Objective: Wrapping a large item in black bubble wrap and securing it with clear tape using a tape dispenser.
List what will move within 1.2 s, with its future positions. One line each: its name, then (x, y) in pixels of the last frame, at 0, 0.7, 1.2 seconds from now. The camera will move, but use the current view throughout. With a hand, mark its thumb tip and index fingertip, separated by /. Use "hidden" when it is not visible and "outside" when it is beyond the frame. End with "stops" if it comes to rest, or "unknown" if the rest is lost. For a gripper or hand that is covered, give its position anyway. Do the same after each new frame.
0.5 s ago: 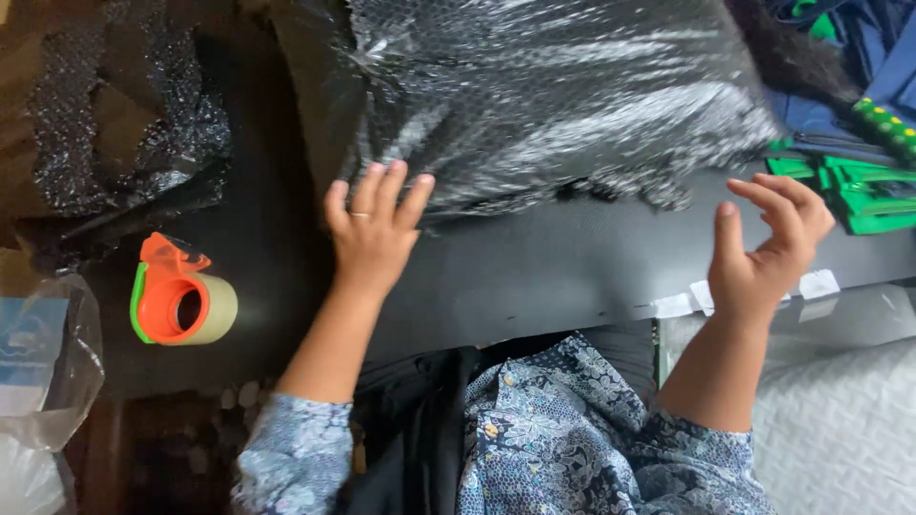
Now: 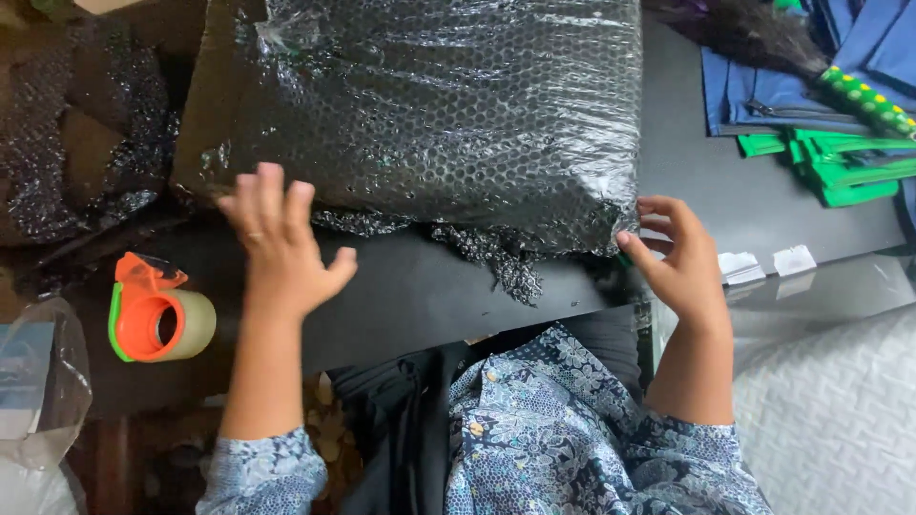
left hand: (345, 248)/(314, 184) (566, 234)/(589, 225) (580, 243)/(587, 242)
right hand: (619, 236)/(643, 205) (599, 243)/(632, 229) (603, 242)/(619, 239)

